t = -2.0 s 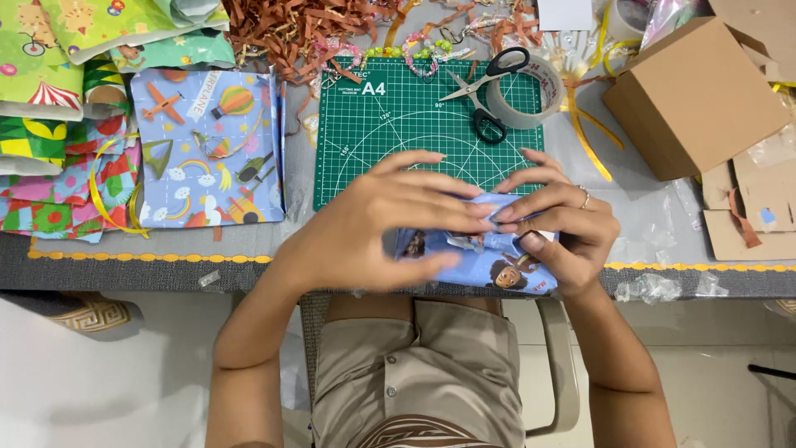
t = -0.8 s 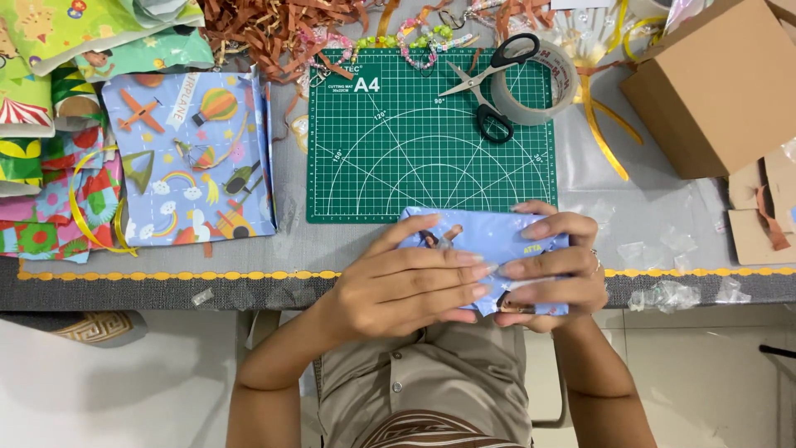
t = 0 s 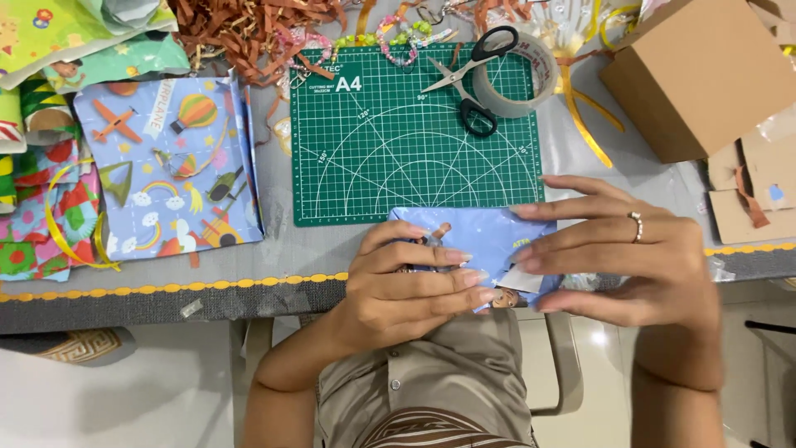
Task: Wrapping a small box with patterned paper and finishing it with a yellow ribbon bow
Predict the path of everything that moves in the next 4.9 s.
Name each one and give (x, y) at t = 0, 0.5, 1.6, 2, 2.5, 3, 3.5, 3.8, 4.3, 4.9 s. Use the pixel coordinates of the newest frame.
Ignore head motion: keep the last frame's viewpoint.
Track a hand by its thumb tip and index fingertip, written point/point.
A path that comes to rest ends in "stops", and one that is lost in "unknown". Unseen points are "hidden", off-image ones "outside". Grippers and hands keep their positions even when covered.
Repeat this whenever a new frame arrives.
small box wrapped in blue cartoon paper: (473, 258) (478, 255) (480, 251) (476, 249) (475, 247) (474, 249) (472, 252) (472, 250) (476, 239) (472, 240)
left hand: (478, 294)/(486, 292) (477, 288)/(489, 290) (483, 280)/(487, 291) (477, 297)/(482, 288) (469, 271)/(485, 284) (472, 275)/(480, 284) (476, 274)/(491, 275) (470, 295)/(492, 299) (454, 353)/(426, 353) (400, 317)/(404, 259)
right hand: (530, 313)/(528, 269) (538, 288)/(525, 271) (508, 249)/(511, 230) (500, 237)/(534, 162) (532, 179)/(505, 144) (527, 210)/(489, 159) (511, 245)/(509, 175) (511, 244)/(524, 194) (507, 245)/(509, 187) (513, 231)/(502, 183)

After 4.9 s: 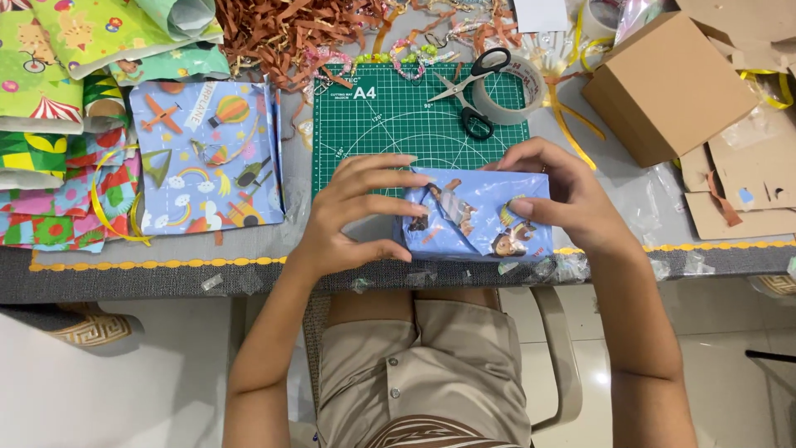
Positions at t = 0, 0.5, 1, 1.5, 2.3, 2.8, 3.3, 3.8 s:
small box wrapped in blue cartoon paper: (478, 215) (478, 216) (480, 213) (403, 134) (411, 140) (403, 134) stops
black-handled scissors: (465, 92) (465, 92) (465, 92) (477, 85) (472, 65) (480, 86) outside outside
roll of clear tape: (509, 90) (509, 90) (509, 90) (509, 90) (512, 86) (503, 90) outside outside
left hand: (417, 266)/(422, 214) (413, 263)/(419, 248) (406, 286)/(451, 153) (374, 151)/(371, 106) (326, 116)/(352, 74) outside outside outside
right hand: (514, 204)/(504, 166) (514, 207)/(503, 171) (523, 203)/(498, 172) (512, 42)/(505, 39) (493, 81)/(488, 43) (476, 98)/(512, 97) outside outside

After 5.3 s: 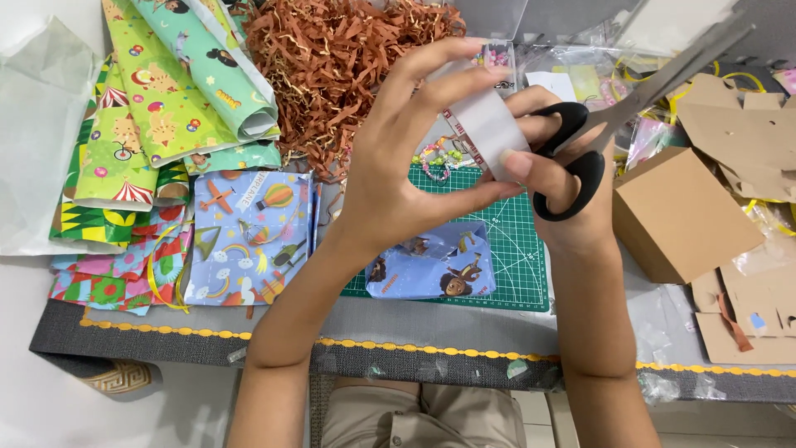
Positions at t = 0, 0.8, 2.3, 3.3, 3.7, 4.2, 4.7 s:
black-handled scissors: (616, 121) (620, 142) (691, 151) (673, 170) (679, 170) (671, 174) (663, 174)
roll of clear tape: (479, 124) (484, 136) (530, 234) (517, 229) (521, 231) (515, 227) (511, 227)
left hand: (520, 172)/(495, 77) (519, 172)/(483, 87) (520, 274)/(560, 272) (521, 270)/(493, 272) (529, 266)/(501, 271) (500, 269)/(492, 271) (509, 271)/(492, 266)
right hand: (508, 159)/(491, 159) (502, 171)/(474, 154) (591, 161)/(536, 214) (554, 171)/(532, 212) (560, 174)/(532, 211) (553, 177)/(531, 214) (546, 174)/(535, 211)

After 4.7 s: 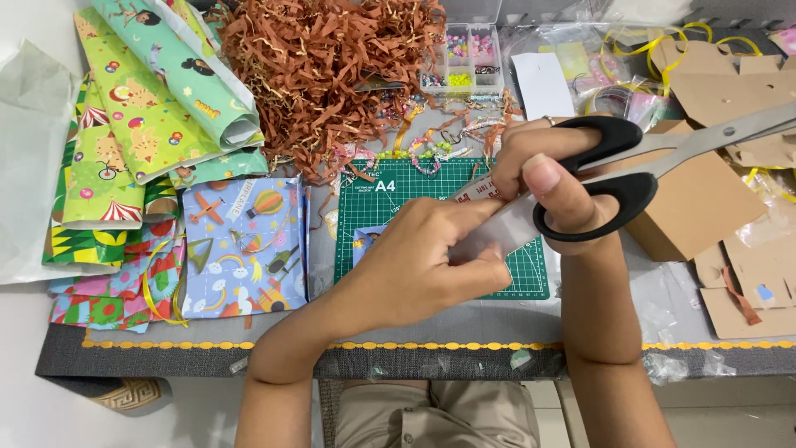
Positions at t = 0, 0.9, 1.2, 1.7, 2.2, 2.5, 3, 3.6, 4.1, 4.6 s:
black-handled scissors: (647, 153) (635, 155) (638, 151) (624, 156) (627, 151) (621, 158) (624, 166) (622, 162) (623, 161) (631, 154)
roll of clear tape: (498, 219) (493, 216) (496, 213) (489, 214) (490, 210) (486, 211) (488, 205) stops
left hand: (497, 265)/(480, 260) (470, 232)/(482, 268) (484, 212)/(481, 263) (475, 230)/(470, 269) (475, 216)/(474, 259) (469, 220)/(466, 261) (482, 219)/(473, 253) (477, 213)/(470, 246) (464, 212)/(467, 244) (487, 231)/(489, 235)
right hand: (524, 163)/(519, 201) (514, 160)/(513, 200) (519, 155)/(518, 196) (501, 163)/(505, 198) (510, 154)/(511, 193) (497, 163)/(499, 197) (508, 149)/(507, 191) (506, 150)/(508, 188) (506, 148)/(507, 187) (517, 140)/(510, 181)

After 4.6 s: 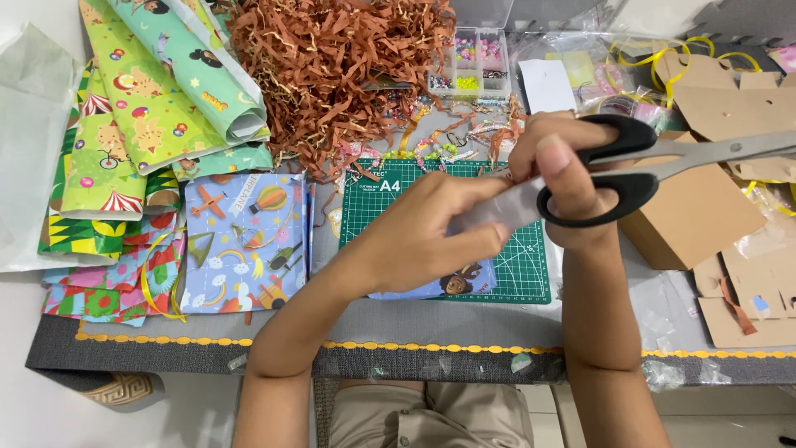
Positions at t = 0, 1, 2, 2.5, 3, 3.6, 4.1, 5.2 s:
black-handled scissors: (653, 161) (692, 177) (700, 178) (698, 178) (710, 184) (709, 190) (665, 219) (623, 239)
roll of clear tape: (500, 204) (493, 155) (501, 158) (502, 155) (501, 163) (502, 158) (499, 123) (510, 93)
left hand: (505, 232)/(505, 237) (442, 143)/(511, 134) (459, 148)/(516, 138) (455, 148)/(517, 134) (441, 157)/(517, 139) (448, 160)/(518, 142) (491, 181)/(467, 162) (473, 138)/(469, 147)
right hand: (539, 143)/(526, 184) (534, 196)/(520, 159) (548, 204)/(546, 166) (542, 202)/(547, 167) (568, 202)/(538, 164) (547, 203)/(544, 167) (504, 185)/(512, 141) (496, 154)/(508, 101)

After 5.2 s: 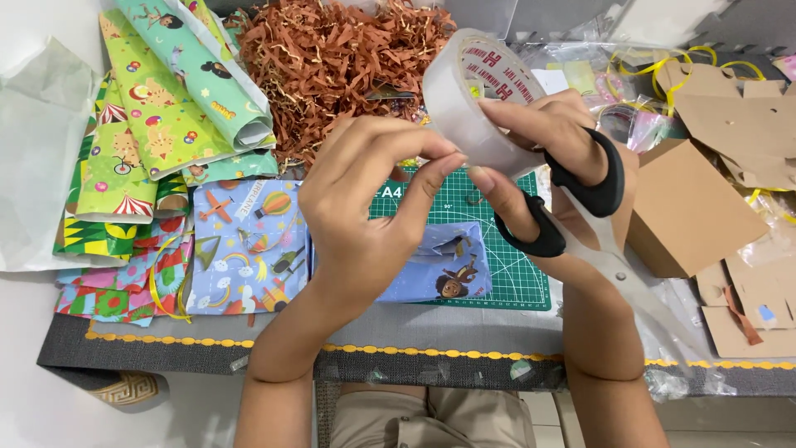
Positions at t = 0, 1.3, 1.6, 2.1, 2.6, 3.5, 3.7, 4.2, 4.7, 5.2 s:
black-handled scissors: (597, 243) (563, 197) (565, 181) (565, 185) (581, 188) (579, 178) (580, 178) (615, 180) (625, 182) (614, 185)
roll of clear tape: (485, 103) (465, 126) (461, 128) (463, 130) (465, 142) (468, 136) (467, 140) (469, 150) (471, 136) (472, 132)
left hand: (450, 145)/(446, 154) (463, 167)/(412, 153) (454, 159)/(410, 150) (439, 156)/(427, 128) (432, 155)/(436, 157) (463, 143)/(438, 139) (444, 143)/(448, 150) (455, 152)/(438, 177) (452, 149)/(437, 165) (476, 147)/(448, 150)
right hand: (476, 162)/(486, 111) (461, 164)/(458, 117) (465, 153)/(455, 117) (463, 152)/(454, 120) (468, 151)/(460, 133) (474, 140)/(462, 127) (473, 139)/(461, 130) (491, 140)/(467, 131) (506, 123)/(484, 102) (502, 118)/(486, 91)

